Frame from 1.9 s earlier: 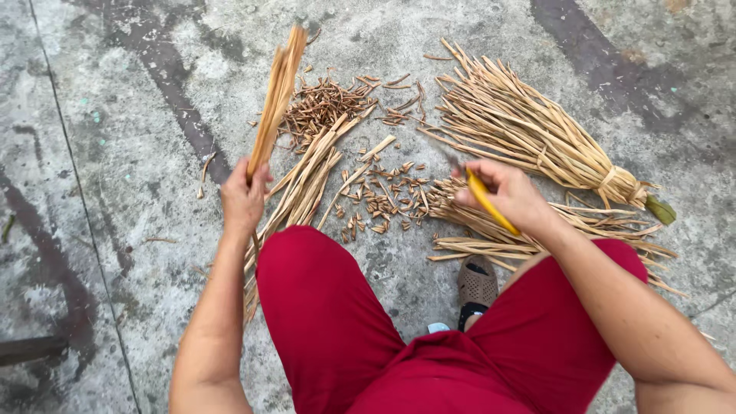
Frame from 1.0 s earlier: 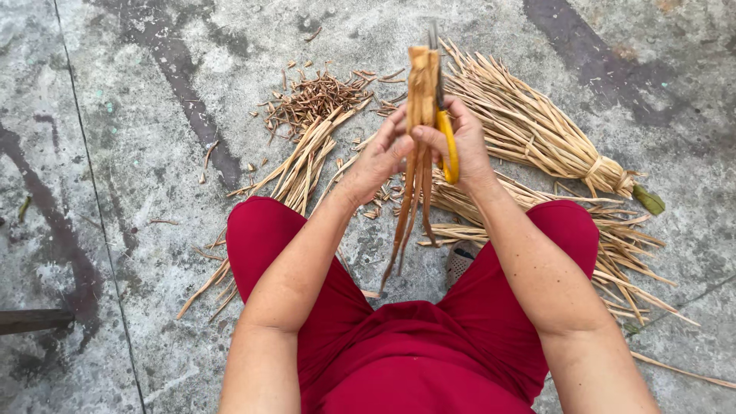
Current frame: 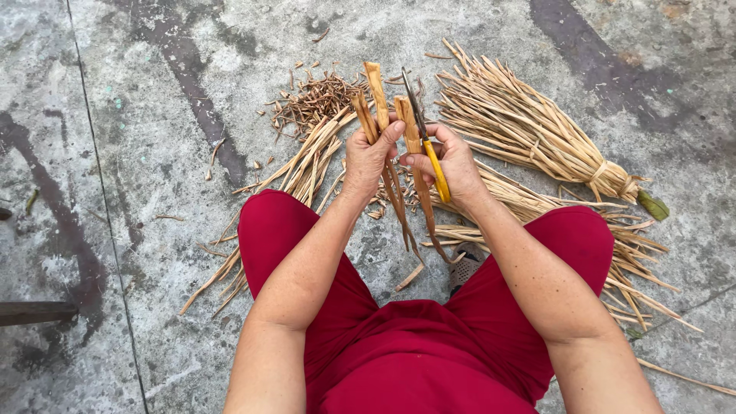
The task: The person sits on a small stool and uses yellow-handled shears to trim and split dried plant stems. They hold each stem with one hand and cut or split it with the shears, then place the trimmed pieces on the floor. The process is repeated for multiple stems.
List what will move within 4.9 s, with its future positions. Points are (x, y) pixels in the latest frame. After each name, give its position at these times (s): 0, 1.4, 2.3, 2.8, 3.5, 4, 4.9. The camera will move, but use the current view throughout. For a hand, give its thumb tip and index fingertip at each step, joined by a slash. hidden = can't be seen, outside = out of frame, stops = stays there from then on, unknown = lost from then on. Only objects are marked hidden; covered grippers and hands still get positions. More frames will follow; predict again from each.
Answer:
yellow-handled shears: (425, 138) (450, 139) (443, 143) (454, 133) (456, 132) (449, 147) (427, 162)
bunch of broad dried stems: (391, 155) (378, 143) (378, 143) (403, 157) (412, 160) (384, 148) (388, 150)
left hand: (399, 127)/(398, 122) (389, 119)/(381, 111) (386, 119)/(387, 113) (416, 142)/(416, 136) (432, 157)/(426, 145) (395, 124)/(395, 117) (393, 123)/(392, 120)
right hand: (408, 159)/(413, 135) (428, 146)/(437, 119) (420, 160)/(443, 121) (436, 149)/(455, 109) (436, 147)/(455, 110) (422, 155)/(449, 114) (401, 174)/(424, 134)

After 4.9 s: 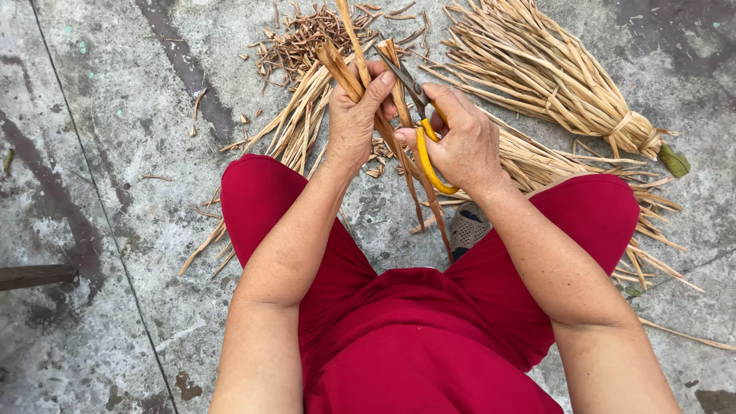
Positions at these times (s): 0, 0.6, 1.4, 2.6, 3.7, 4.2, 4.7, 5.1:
yellow-handled shears: (424, 124) (451, 97) (489, 64) (455, 80) (477, 70) (448, 100) (434, 110) (429, 112)
bunch of broad dried stems: (379, 109) (386, 113) (425, 137) (373, 110) (323, 75) (360, 97) (369, 103) (371, 107)
left hand: (386, 77)/(385, 72) (398, 86)/(402, 77) (425, 128)/(445, 120) (389, 81)/(389, 63) (314, 22)/(310, 5) (369, 58)/(368, 48) (378, 62)/(373, 47) (378, 66)/(381, 52)
right hand: (394, 139)/(422, 90) (415, 104)/(434, 66) (458, 84)/(466, 42) (420, 98)/(445, 55) (444, 81)/(472, 34) (414, 124)/(447, 65) (398, 129)/(425, 73) (399, 133)/(429, 77)

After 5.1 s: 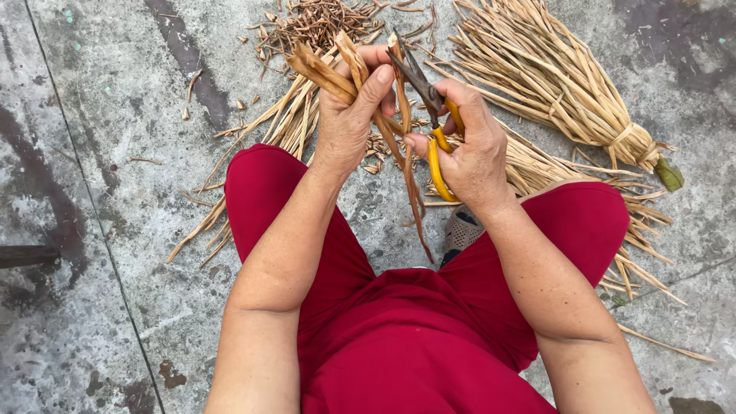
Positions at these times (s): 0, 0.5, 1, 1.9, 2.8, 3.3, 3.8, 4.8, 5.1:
yellow-handled shears: (436, 122) (433, 121) (446, 118) (431, 123) (434, 122) (459, 105) (485, 86) (465, 85) (447, 104)
bunch of broad dried stems: (377, 113) (379, 112) (375, 109) (374, 113) (380, 115) (404, 130) (421, 139) (399, 126) (369, 106)
left hand: (387, 73)/(391, 57) (390, 80)/(388, 67) (397, 80)/(387, 71) (397, 84)/(392, 80) (401, 84)/(397, 85) (425, 108)/(421, 84) (425, 98)/(442, 99) (424, 101)/(424, 90) (380, 65)/(381, 60)
right hand: (404, 141)/(438, 88) (395, 142)/(436, 83) (405, 132)/(448, 77) (396, 144)/(432, 86) (400, 130)/(422, 96) (414, 114)/(451, 69) (451, 91)/(472, 53) (430, 95)/(459, 46) (406, 125)/(446, 65)

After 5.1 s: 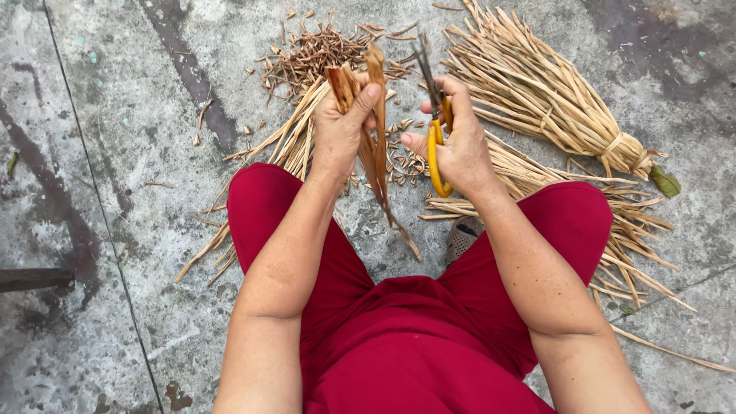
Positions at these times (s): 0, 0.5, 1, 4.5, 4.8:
yellow-handled shears: (438, 120) (417, 135) (416, 135) (582, 148) (452, 157)
bunch of broad dried stems: (366, 124) (373, 134) (374, 136) hidden hidden
left hand: (374, 87)/(376, 82) (384, 94)/(382, 89) (382, 95)/(380, 91) (312, 184)/(291, 168) (306, 181)/(296, 170)
right hand: (401, 140)/(435, 85) (382, 156)/(411, 97) (381, 151)/(405, 108) (541, 137)/(556, 106) (441, 175)/(444, 134)

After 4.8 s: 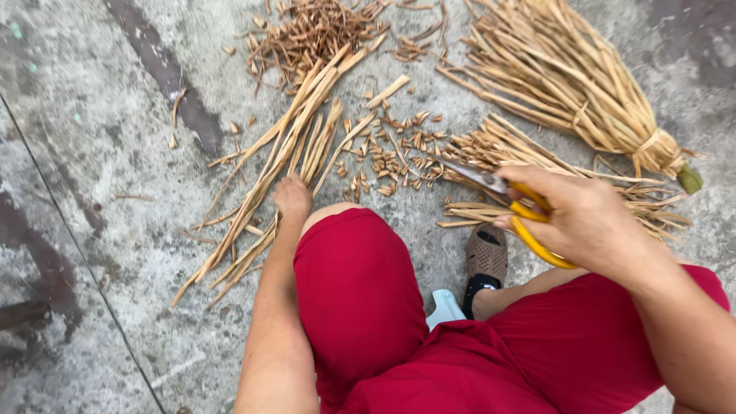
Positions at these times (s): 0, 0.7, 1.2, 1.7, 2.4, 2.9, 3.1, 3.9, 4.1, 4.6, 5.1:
yellow-handled shears: (514, 201) (524, 127) (554, 112) (506, 144) (474, 151) (449, 158) (444, 157) (472, 166) (489, 171) (484, 187) (479, 187)
bunch of slender dried stems: (308, 161) (265, 125) (480, 100) (478, 167) (438, 167) (428, 159) (420, 150) (419, 162) (418, 163) (427, 167) (424, 163)
single dried stem: hidden hidden hidden hidden (555, 368) (546, 363) (543, 361) (527, 351) stops
left hand: (306, 181)/(294, 169) (278, 128)/(271, 130) (472, 132)/(464, 114) (461, 133)/(471, 115) (450, 120)/(460, 113) (432, 117)/(440, 117) (425, 114)/(432, 113) (433, 122)/(432, 111) (429, 126)/(432, 111) (446, 141)/(453, 137) (442, 138)/(448, 131)
right hand: (500, 222)/(504, 172) (501, 145)/(505, 111) (559, 96)/(551, 54) (471, 160)/(487, 114) (451, 160)/(475, 115) (437, 163)/(455, 125) (426, 167)/(446, 128) (442, 177)/(462, 129) (455, 185)/(489, 125) (444, 199)/(490, 147) (441, 200)/(486, 151)

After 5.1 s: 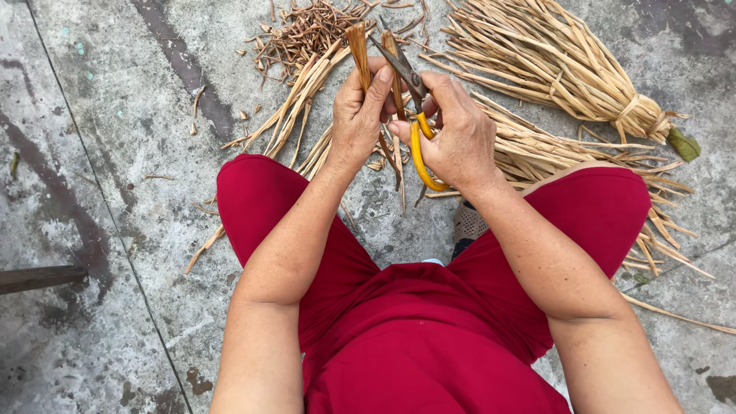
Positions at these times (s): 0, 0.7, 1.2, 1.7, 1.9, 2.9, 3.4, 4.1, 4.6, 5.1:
yellow-handled shears: (420, 113) (439, 89) (472, 67) (469, 69) (458, 82) (415, 112) (417, 109) (566, 75) (562, 73) (521, 46)
bunch of slender dried stems: (379, 103) (382, 118) (412, 129) (409, 137) (398, 128) (385, 118) (376, 113) (382, 123) (393, 98) (434, 135)
single dried stem: (400, 170) (400, 170) (400, 170) (400, 170) (400, 170) (400, 170) (400, 141) (400, 127) (415, 116) (532, 54)
left hand: (386, 73)/(396, 72) (383, 70)/(396, 75) (426, 99)/(430, 97) (418, 97)/(425, 96) (401, 82)/(404, 79) (378, 68)/(382, 76) (363, 68)/(371, 74) (395, 121)/(392, 121) (408, 96)/(408, 91) (470, 135)/(466, 125)
right hand: (390, 128)/(420, 77) (403, 96)/(428, 61) (436, 73)/(461, 33) (433, 79)/(453, 36) (417, 89)/(441, 42) (380, 127)/(416, 83) (386, 119)/(411, 94) (545, 84)/(578, 39) (537, 92)/(561, 49) (493, 50)/(521, 13)

